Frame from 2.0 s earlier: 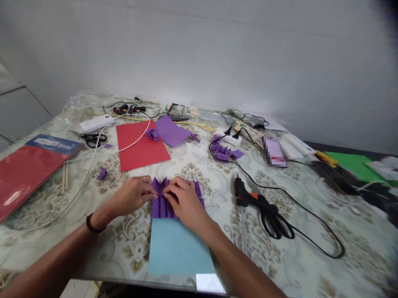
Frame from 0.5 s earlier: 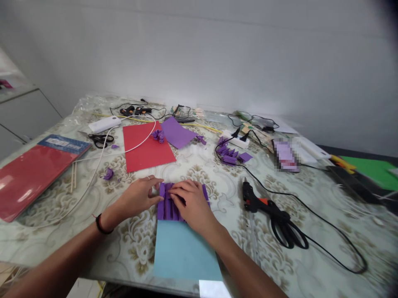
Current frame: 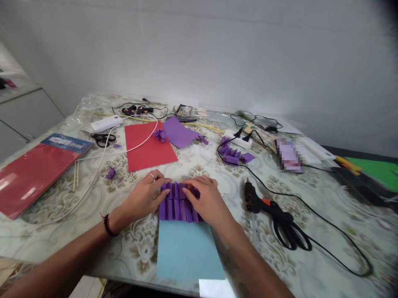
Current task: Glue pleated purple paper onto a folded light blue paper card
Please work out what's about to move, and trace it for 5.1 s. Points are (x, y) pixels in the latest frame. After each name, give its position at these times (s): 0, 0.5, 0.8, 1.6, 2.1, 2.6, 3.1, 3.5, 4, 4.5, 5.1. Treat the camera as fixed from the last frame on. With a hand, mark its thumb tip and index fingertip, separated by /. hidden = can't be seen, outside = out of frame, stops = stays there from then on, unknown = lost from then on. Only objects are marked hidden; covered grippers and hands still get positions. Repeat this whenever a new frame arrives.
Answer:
left hand: (167, 189)/(173, 182) (175, 197)/(181, 191) (174, 192)/(179, 189) (174, 195)/(177, 193) (172, 197)/(172, 194) (171, 197)/(174, 200) (173, 199)/(176, 200) (172, 198)/(175, 201) (173, 200)/(177, 200) (173, 198)/(176, 201) (173, 196)/(173, 200)
right hand: (184, 187)/(180, 185) (181, 191)/(177, 184) (184, 191)/(177, 187) (185, 190)/(181, 194) (180, 191)/(181, 195) (180, 198)/(181, 195) (180, 199)/(180, 202) (180, 198)/(179, 199) (179, 198)/(175, 186) (179, 201)/(175, 184) (181, 197)/(179, 200)

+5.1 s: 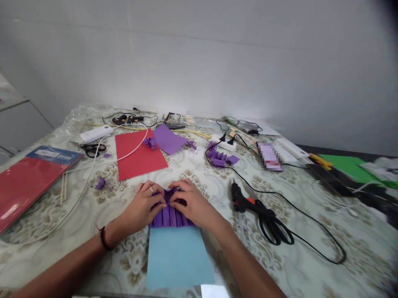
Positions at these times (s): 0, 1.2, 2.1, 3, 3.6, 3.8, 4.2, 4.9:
left hand: (164, 202)/(164, 206) (162, 201)/(169, 185) (164, 200)/(167, 191) (164, 200)/(168, 193) (164, 201)/(168, 190) (165, 202)/(167, 193) (164, 204)/(166, 194) (159, 198)/(148, 205)
right hand: (171, 203)/(169, 206) (172, 203)/(167, 187) (171, 200)/(167, 192) (170, 200)/(168, 193) (173, 203)/(168, 191) (172, 203)/(168, 192) (174, 202)/(168, 194) (170, 205)/(174, 206)

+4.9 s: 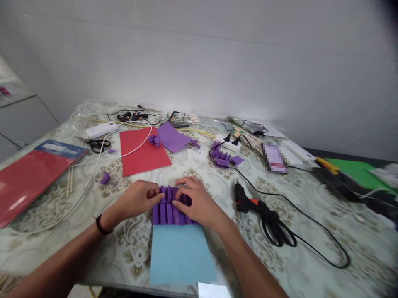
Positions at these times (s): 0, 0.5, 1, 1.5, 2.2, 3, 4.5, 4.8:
left hand: (163, 194)/(151, 201) (153, 200)/(166, 201) (155, 189)/(160, 192) (157, 191)/(160, 191) (160, 195)/(165, 184) (162, 193)/(164, 182) (162, 194)/(166, 185) (162, 194)/(166, 187)
right hand: (174, 202)/(177, 203) (175, 210)/(177, 209) (178, 223)/(181, 223) (175, 227)/(180, 226) (174, 228)/(178, 226) stops

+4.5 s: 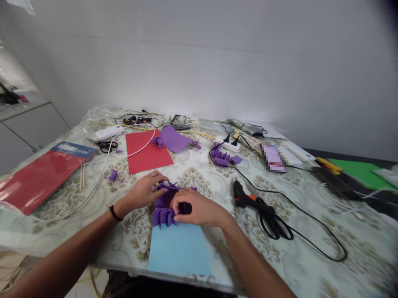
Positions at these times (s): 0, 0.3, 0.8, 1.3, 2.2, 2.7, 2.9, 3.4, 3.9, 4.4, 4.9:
pleated purple paper: (172, 205) (172, 205) (170, 204) (170, 205) (171, 202) (175, 203) (177, 203) (177, 202) (177, 200) (178, 195) (180, 195)
left hand: (165, 189)/(169, 182) (165, 189)/(169, 184) (162, 190)/(167, 176) (162, 189)/(164, 185) (162, 185)/(163, 184) (170, 195)/(168, 195) (174, 200)/(169, 195) (171, 203)/(169, 201) (165, 186)/(169, 188) (148, 175)/(154, 173) (160, 177)/(167, 171)
right hand: (174, 220)/(177, 217) (175, 220)/(178, 217) (174, 220)/(177, 216) (175, 216)/(172, 211) (174, 212)/(168, 209) (184, 188)/(183, 192) (184, 191)/(191, 202) (181, 198)/(186, 202) (189, 192)/(192, 198) (208, 182)/(211, 188) (203, 184)/(208, 190)

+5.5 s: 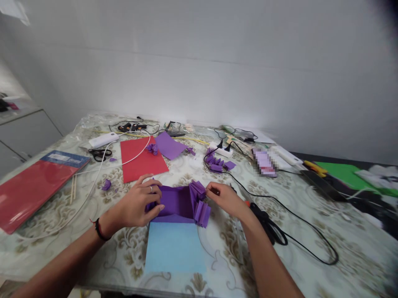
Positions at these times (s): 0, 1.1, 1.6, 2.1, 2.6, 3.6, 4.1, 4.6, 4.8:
pleated purple paper: (178, 204) (173, 209) (173, 205) (175, 207) (180, 215) (171, 211) (173, 210) stops
light blue paper card: (175, 247) (164, 258) (169, 248) (174, 259) (175, 260) (169, 256) stops
left hand: (163, 205)/(160, 207) (150, 215)/(149, 225) (157, 227)/(149, 228) (161, 226)/(150, 225) (174, 227)/(165, 222) (166, 227)/(171, 185) (153, 235)/(161, 179) (153, 233)/(162, 180) (154, 231)/(163, 181)
right hand: (205, 190)/(209, 197) (203, 228)/(190, 225) (210, 238)/(194, 223) (201, 235)/(198, 229) unknown

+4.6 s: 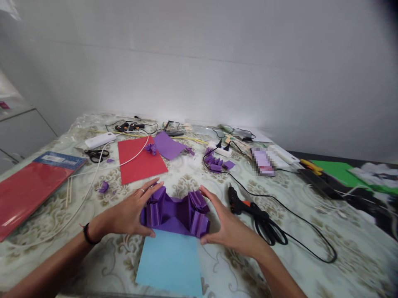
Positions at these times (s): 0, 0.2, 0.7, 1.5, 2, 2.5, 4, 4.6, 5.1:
black hot glue gun: (237, 204) (237, 204) (237, 204) (237, 204) (237, 204) (237, 204) (272, 188) (246, 184) (229, 181)
left hand: (153, 237)/(161, 182) (154, 236)/(162, 184) (159, 231)/(172, 192) (164, 232)/(178, 196) (164, 232)/(178, 197) stops
right hand: (197, 241)/(200, 186) (197, 240)/(197, 189) (191, 234)/(187, 189) (186, 240)/(177, 193) (191, 237)/(177, 194) (190, 238)/(176, 193) (262, 205)/(259, 194) (245, 192)/(243, 194) (229, 189)/(229, 192)

